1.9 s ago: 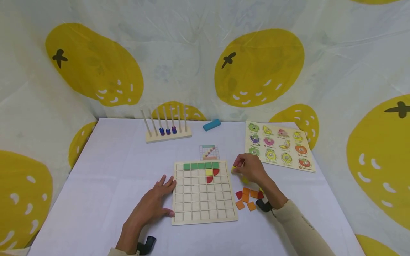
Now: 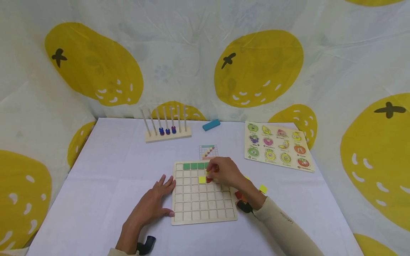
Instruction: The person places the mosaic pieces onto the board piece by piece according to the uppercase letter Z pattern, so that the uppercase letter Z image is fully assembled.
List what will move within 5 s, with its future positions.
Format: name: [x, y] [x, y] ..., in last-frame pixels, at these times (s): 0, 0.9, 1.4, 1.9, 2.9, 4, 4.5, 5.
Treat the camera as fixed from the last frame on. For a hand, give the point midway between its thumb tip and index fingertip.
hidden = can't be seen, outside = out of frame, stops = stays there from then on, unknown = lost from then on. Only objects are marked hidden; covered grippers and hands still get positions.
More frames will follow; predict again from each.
red quarter-circle tile: [238, 195] [238, 195] [239, 194] [236, 189] [203, 186] stops
right hand: [212, 175] [242, 192] [242, 197] [240, 190] [207, 188] [210, 186] [237, 180] [250, 181]

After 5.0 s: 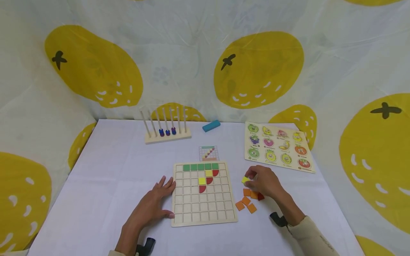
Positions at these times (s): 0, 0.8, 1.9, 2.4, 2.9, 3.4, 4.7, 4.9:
yellow square tile: [245, 180] [228, 178] [194, 185] [194, 189] stops
right hand: [250, 182] [233, 178] [198, 186] [200, 191] [223, 185] [253, 187] [261, 196] [261, 196]

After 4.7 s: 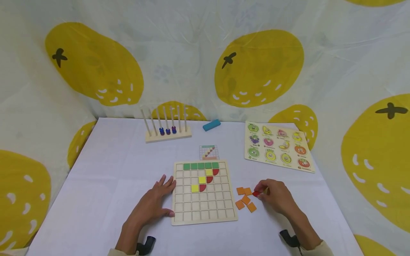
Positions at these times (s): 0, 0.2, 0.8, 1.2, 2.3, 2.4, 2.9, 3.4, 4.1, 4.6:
red quarter-circle tile: [256, 193] [256, 192] [254, 193] [247, 189] [195, 193] [195, 194] stops
right hand: [261, 196] [261, 195] [258, 195] [251, 190] [200, 196] [199, 196] [197, 198] [205, 195] [243, 187] [262, 188]

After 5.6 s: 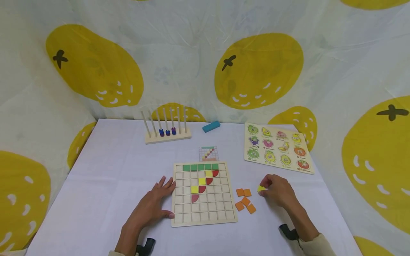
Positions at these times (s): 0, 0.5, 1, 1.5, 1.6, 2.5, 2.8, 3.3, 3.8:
yellow square tile: [261, 188] [249, 186] [221, 185] [193, 193] [189, 196] [187, 200] stops
right hand: [265, 191] [253, 188] [227, 187] [198, 194] [194, 196] [190, 201] [193, 198] [216, 193] [239, 194]

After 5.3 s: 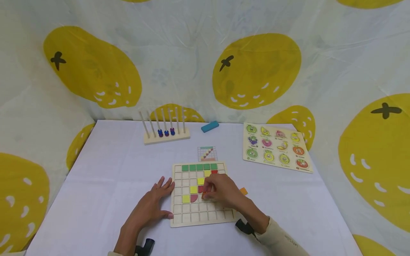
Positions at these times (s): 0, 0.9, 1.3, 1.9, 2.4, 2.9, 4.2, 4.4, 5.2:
orange square tile: [204, 196] [185, 206] stops
orange square tile: [243, 191] [243, 191] [243, 191] [243, 191] [243, 191] [243, 191] [209, 199] [201, 202] [195, 207]
right hand: [208, 197] [189, 205] [188, 208] [209, 194] [237, 189] [247, 193] [215, 200] [205, 202] [198, 207]

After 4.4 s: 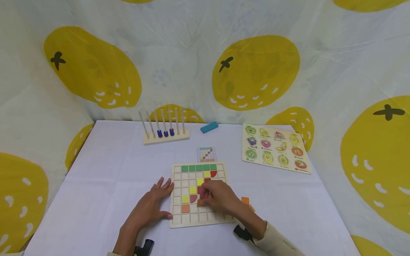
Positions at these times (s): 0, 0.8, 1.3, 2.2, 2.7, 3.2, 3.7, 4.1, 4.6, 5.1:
orange square tile: [238, 206] [238, 206] [238, 206] [238, 207] [239, 206] [230, 198] [208, 202] [202, 203] [202, 208] [202, 208]
right hand: [205, 203] [197, 208] [205, 203] [240, 206] [243, 207] [236, 199] [213, 202] [206, 203] [205, 207] [209, 207]

